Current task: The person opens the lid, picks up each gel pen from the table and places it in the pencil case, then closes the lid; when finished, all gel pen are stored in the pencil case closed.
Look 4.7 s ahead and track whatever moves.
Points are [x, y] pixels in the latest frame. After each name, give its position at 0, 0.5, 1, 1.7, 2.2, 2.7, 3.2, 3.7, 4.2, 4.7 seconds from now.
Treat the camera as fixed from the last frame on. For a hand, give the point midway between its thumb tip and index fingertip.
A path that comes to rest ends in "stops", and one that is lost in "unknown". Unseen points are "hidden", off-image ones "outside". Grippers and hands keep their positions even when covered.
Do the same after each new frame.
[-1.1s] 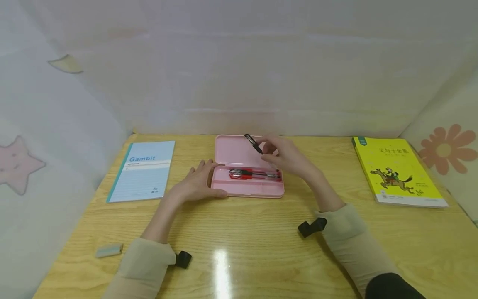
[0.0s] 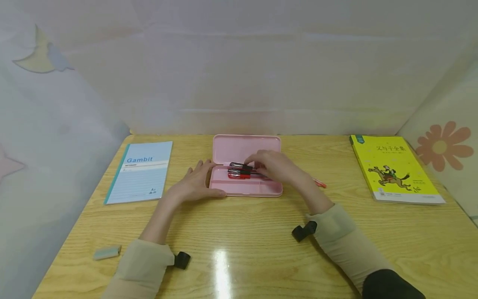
red gel pen: [307, 176] [307, 176] [307, 176] [307, 176] [307, 176] [307, 176] [307, 176] [305, 176] [306, 173] [309, 160]
right hand: [245, 167] [245, 170] [249, 163] [282, 143] [295, 155] [296, 164] [296, 168] [295, 171] [296, 171] [299, 158]

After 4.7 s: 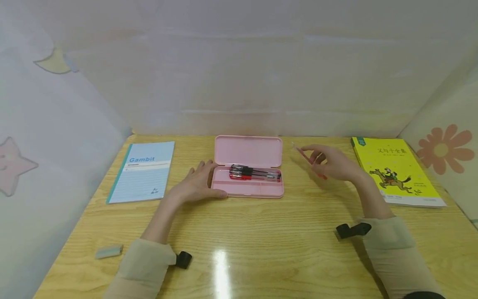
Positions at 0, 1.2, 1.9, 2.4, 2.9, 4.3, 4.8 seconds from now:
red gel pen: [310, 162] [261, 154] [256, 170] [255, 173] stops
right hand: [301, 159] [250, 150] [246, 168] [249, 173] [250, 173] [280, 121] [269, 137]

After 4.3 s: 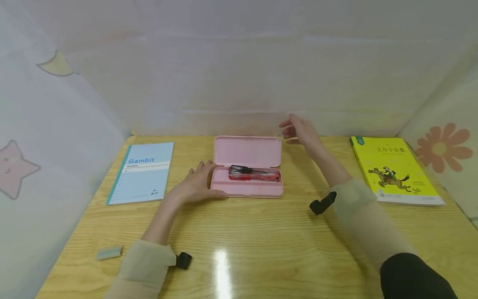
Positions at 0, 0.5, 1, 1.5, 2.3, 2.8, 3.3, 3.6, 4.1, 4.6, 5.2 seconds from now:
right hand: [279, 121] [268, 137] [262, 142] [262, 144] [262, 164] [259, 175] [258, 181] [258, 183] stops

